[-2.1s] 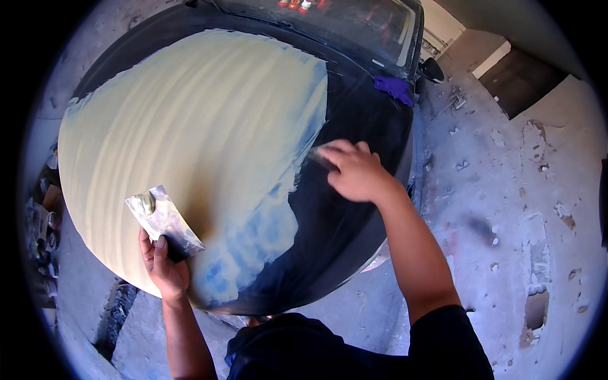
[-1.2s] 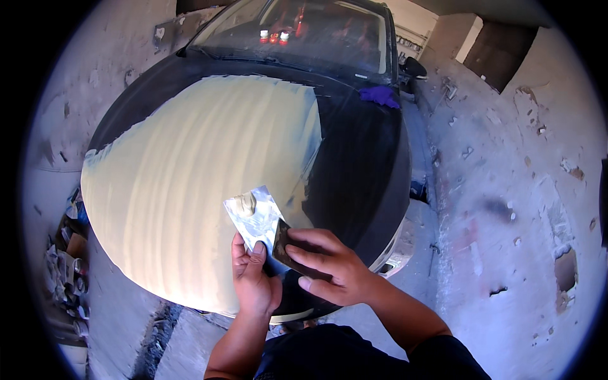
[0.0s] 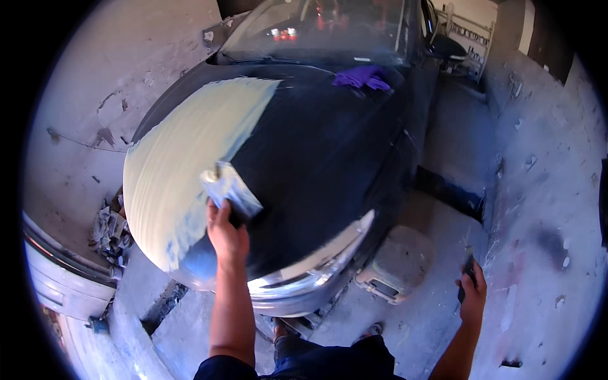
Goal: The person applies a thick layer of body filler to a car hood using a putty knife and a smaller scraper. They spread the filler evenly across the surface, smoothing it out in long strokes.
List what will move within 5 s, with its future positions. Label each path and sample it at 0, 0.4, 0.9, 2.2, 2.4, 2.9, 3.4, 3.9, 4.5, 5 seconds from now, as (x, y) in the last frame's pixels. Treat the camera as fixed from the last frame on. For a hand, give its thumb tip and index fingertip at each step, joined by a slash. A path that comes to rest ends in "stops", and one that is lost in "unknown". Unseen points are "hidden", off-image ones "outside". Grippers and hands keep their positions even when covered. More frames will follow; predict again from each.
wide metal putty knife with filler: (231, 192) (214, 184) (205, 190) (220, 259) (226, 248) (225, 251) (234, 252) (257, 164) (284, 93) (281, 103)
small dark rectangular scraper: (467, 277) (512, 288) (502, 271) (349, 82) (340, 92) (318, 87) (298, 130) (324, 76) (306, 70) (294, 87)
left hand: (225, 202)/(221, 188) (212, 192)/(205, 185) (202, 198)/(196, 191) (217, 266)/(219, 259) (221, 254)/(223, 250) (222, 259)/(222, 253) (231, 260)/(227, 255) (257, 169)/(251, 168) (291, 94)/(284, 96) (293, 107)/(284, 111)
right hand: (465, 277)/(472, 259) (514, 289)/(516, 277) (504, 272)/(503, 260) (357, 69)/(339, 86) (348, 80)/(330, 98) (322, 77)/(305, 92) (307, 118)/(288, 141) (330, 66)/(314, 82) (321, 75)/(299, 68) (312, 87)/(290, 85)

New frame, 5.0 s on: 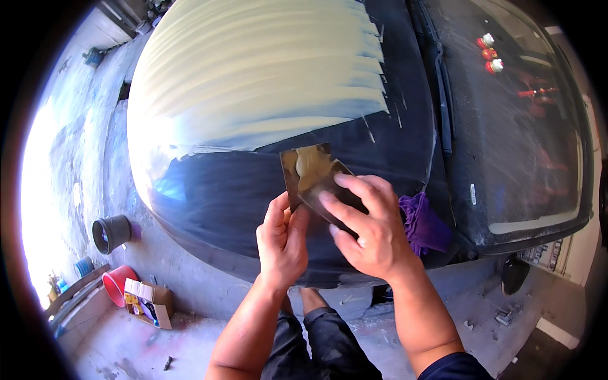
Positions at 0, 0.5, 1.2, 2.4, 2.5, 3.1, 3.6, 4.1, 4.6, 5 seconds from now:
wide metal putty knife with filler: (310, 175) (219, 187) (226, 187) (228, 186) (227, 186) (271, 175) (222, 181) stops
small dark rectangular scraper: (334, 198) (379, 144) (353, 131) (371, 125) (370, 131) (309, 214) (404, 106) (313, 149) (363, 124) (389, 127)
left hand: (299, 209)/(294, 192) (208, 202)/(207, 189) (216, 201)/(215, 192) (216, 199)/(214, 190) (216, 200)/(214, 190) (258, 199)/(262, 183) (208, 192)/(211, 182) stops
right hand: (343, 225)/(328, 198) (385, 162)/(384, 133) (361, 146)/(360, 124) (385, 137)/(379, 120) (385, 144)/(379, 126) (318, 246)/(302, 210) (403, 120)/(410, 101) (316, 172)/(328, 142) (363, 138)/(373, 122) (386, 146)/(391, 121)

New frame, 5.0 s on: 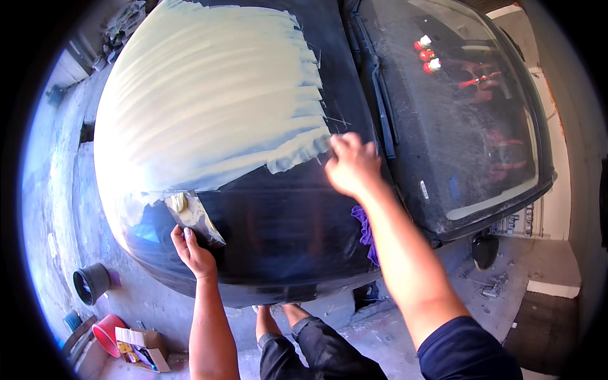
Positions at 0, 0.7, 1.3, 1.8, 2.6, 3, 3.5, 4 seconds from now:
wide metal putty knife with filler: (195, 219) (197, 216) (240, 214) (276, 188) (300, 176) (295, 172) (253, 168) (266, 170)
small dark rectangular scraper: (333, 147) (341, 134) (338, 210) (366, 209) (369, 192) (359, 198) (388, 168) (374, 83)
left hand: (185, 230)/(185, 222) (186, 228)/(186, 220) (227, 228)/(230, 219) (261, 208)/(264, 197) (291, 193)/(288, 181) (286, 195)/(277, 181) (237, 172)/(235, 169) (248, 176)/(246, 174)
right hand: (333, 165)/(335, 142) (341, 150)/(344, 134) (335, 233)/(333, 199) (359, 230)/(363, 203) (367, 217)/(369, 192) (362, 223)/(360, 200) (390, 183)/(387, 164) (376, 92)/(374, 80)

